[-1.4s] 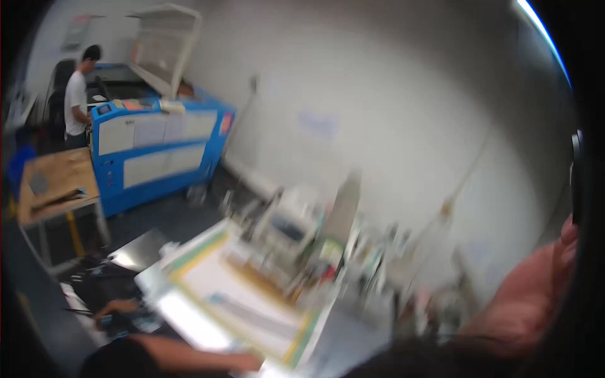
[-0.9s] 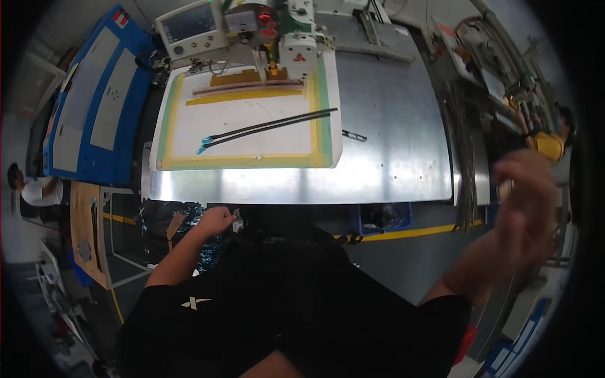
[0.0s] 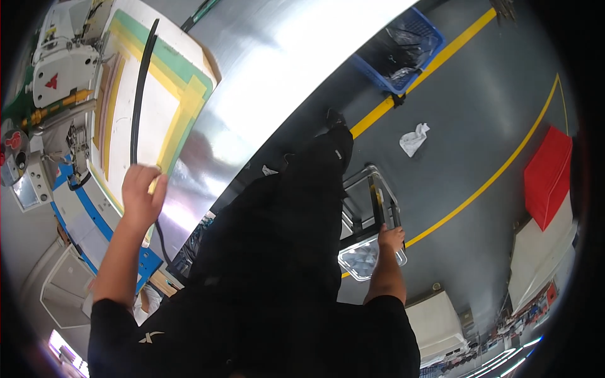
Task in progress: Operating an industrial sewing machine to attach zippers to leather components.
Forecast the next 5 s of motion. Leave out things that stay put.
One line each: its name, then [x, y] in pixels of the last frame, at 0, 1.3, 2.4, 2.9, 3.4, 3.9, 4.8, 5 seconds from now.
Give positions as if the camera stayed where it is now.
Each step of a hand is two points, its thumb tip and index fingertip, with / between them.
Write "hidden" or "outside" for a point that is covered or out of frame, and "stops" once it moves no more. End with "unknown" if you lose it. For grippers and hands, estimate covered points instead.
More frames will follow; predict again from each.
black strap with blue clasp: [140, 85] [140, 85] [140, 85] [140, 85] [140, 85] [172, 70] [198, 31] [198, 29]
green and black thread snips: [200, 12] [200, 12] [200, 12] [200, 12] [200, 12] outside [208, 14] [208, 14]
left hand: [162, 179]/[158, 174] [228, 184]/[223, 163] [207, 171]/[201, 145] [205, 162]/[190, 146] [145, 190]/[133, 188] [151, 161]/[143, 155] [160, 124]/[154, 117] [154, 114]/[148, 109]
right hand: [382, 225]/[396, 231] [353, 110]/[362, 104] [365, 80]/[366, 86] [343, 67]/[336, 52] [351, 134]/[337, 124] outside [202, 83]/[193, 72] [170, 69]/[155, 61]

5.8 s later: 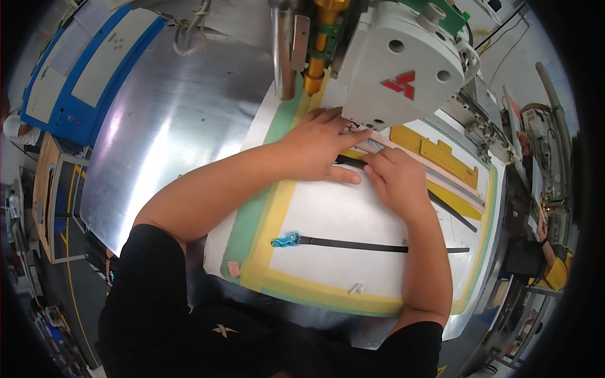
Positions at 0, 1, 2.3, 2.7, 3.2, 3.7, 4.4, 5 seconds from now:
black strap with blue clasp: [425, 192] [432, 169] [392, 148] [409, 158] [411, 161] [414, 161] [430, 169] [428, 170]
left hand: [352, 176]/[360, 132] [330, 139]/[349, 132] [329, 144]/[351, 131] [321, 142]/[348, 129] [314, 139]/[342, 126] [323, 143]/[346, 126] [332, 156]/[342, 133] [340, 163]/[345, 142]
right hand: [370, 169]/[367, 161] [384, 150]/[371, 136] [398, 150]/[418, 133] [447, 179]/[465, 169] [480, 205]/[496, 205] [480, 210]/[482, 203] [358, 154]/[363, 147] [361, 154]/[366, 149]

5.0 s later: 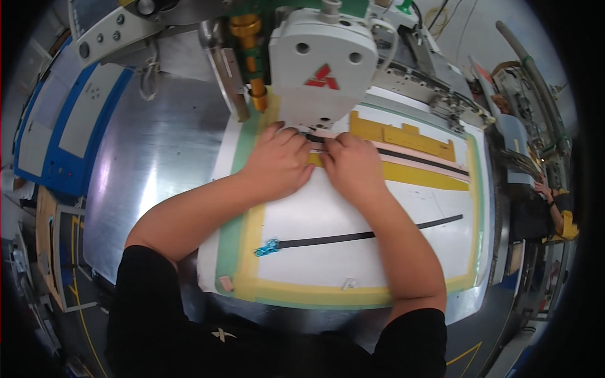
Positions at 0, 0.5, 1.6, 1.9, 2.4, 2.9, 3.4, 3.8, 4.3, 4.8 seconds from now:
black strap with blue clasp: [397, 156] [389, 154] [390, 154] [388, 154] [388, 155] [387, 153] [388, 153] [398, 157] [399, 154] [369, 147]
left hand: [308, 170]/[308, 150] [307, 171]/[307, 152] [307, 165]/[307, 137] [306, 167]/[306, 140] [307, 168]/[307, 141] [308, 166]/[307, 140] [312, 166]/[309, 142] [313, 164]/[309, 141] [317, 163]/[314, 141] [313, 162]/[307, 140]
right hand: [326, 157]/[331, 151] [326, 157]/[329, 147] [328, 155]/[331, 147] [328, 154]/[331, 146] [328, 156]/[332, 148] [328, 156]/[331, 146] [327, 156]/[330, 146] [345, 158]/[345, 144] [342, 154]/[343, 142] [372, 162]/[375, 149]

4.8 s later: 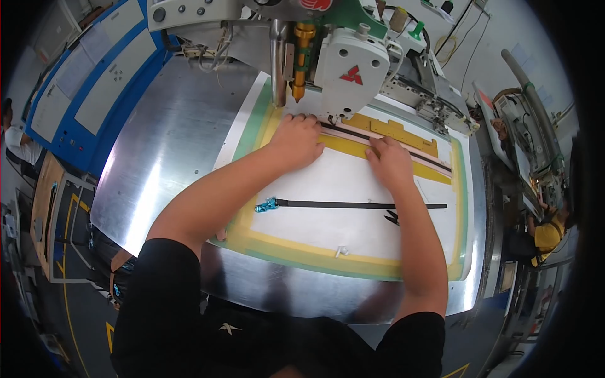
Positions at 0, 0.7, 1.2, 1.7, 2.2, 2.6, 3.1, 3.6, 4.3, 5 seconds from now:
black strap with blue clasp: [367, 138] [359, 134] [364, 136] [359, 135] [359, 135] [355, 133] [358, 133] [347, 129] [346, 130] [351, 132]
left hand: [319, 146]/[316, 129] [342, 151]/[332, 131] [338, 152]/[329, 128] [348, 155]/[336, 133] [352, 156]/[340, 134] [352, 156]/[337, 135] [365, 156]/[354, 136] [383, 164]/[373, 142] [392, 169]/[381, 145] [400, 173]/[392, 148]
right hand: [369, 151]/[371, 142] [362, 150]/[365, 138] [385, 157]/[389, 144] [378, 156]/[382, 145] [387, 160]/[390, 149] [427, 169]/[429, 162] [424, 168]/[425, 158] [420, 168]/[421, 160] [411, 167]/[413, 158] [407, 170]/[413, 156]

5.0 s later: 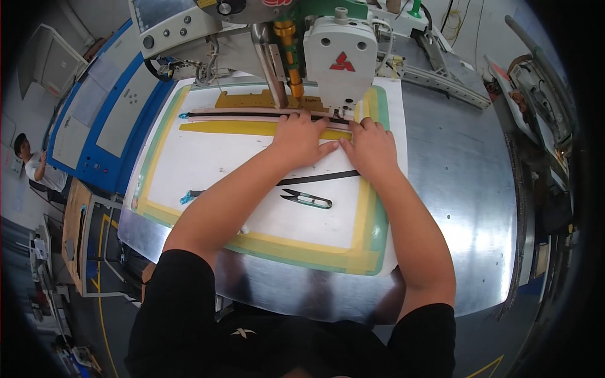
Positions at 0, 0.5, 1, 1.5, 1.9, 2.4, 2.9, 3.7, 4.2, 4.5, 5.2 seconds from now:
black strap with blue clasp: [267, 115] [263, 113] [263, 116] [295, 117] [305, 115] [288, 119] [284, 115] [274, 117] [288, 116] [274, 115] [275, 116]
green and black thread snips: [307, 198] [307, 198] [307, 198] [307, 198] [307, 198] [307, 198] [307, 198] [334, 200] [386, 133] [383, 131] [379, 136]
left hand: [334, 146]/[324, 122] [327, 147]/[318, 119] [299, 164]/[299, 142] unknown
right hand: [344, 142]/[354, 126] [342, 142]/[347, 126] [346, 142]/[351, 126] [380, 150]/[385, 131] [382, 148]/[386, 132] [377, 148]/[380, 132] [386, 143]/[388, 130] [358, 212]/[349, 201] [390, 140]/[392, 132] [386, 137]/[392, 128] [393, 141]/[380, 124]

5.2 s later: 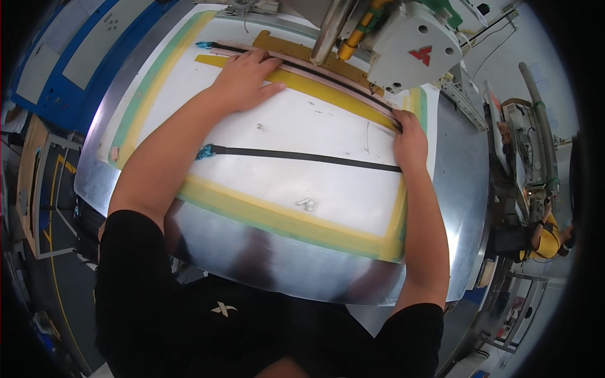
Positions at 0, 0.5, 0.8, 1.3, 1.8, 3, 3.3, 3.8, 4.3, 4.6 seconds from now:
black strap with blue clasp: [310, 71] [308, 70] [341, 81] [381, 107] [381, 107] [390, 98] [386, 92] [391, 99] stops
black strap with blue clasp: [310, 157] [310, 157] [310, 157] [378, 180] [358, 145] stops
green and black thread snips: [398, 125] [398, 123] [429, 141] [417, 186] [402, 209] [361, 107] [354, 110] [358, 108] [350, 103] [354, 103]
left hand: [278, 85]/[275, 61] [268, 86]/[264, 56] [266, 90]/[264, 58] [299, 118]/[312, 90] [298, 136]/[310, 112] [317, 100]/[318, 81] [324, 105]/[330, 85] [321, 106]/[328, 82] stops
right hand: [404, 132]/[396, 112] [403, 131]/[397, 111] [425, 141]/[422, 126] [401, 187]/[408, 181] [385, 215]/[395, 212] [355, 106]/[354, 99] [352, 111]/[345, 99] [358, 110]/[351, 97] [355, 109]/[349, 93] [357, 108]/[351, 92]

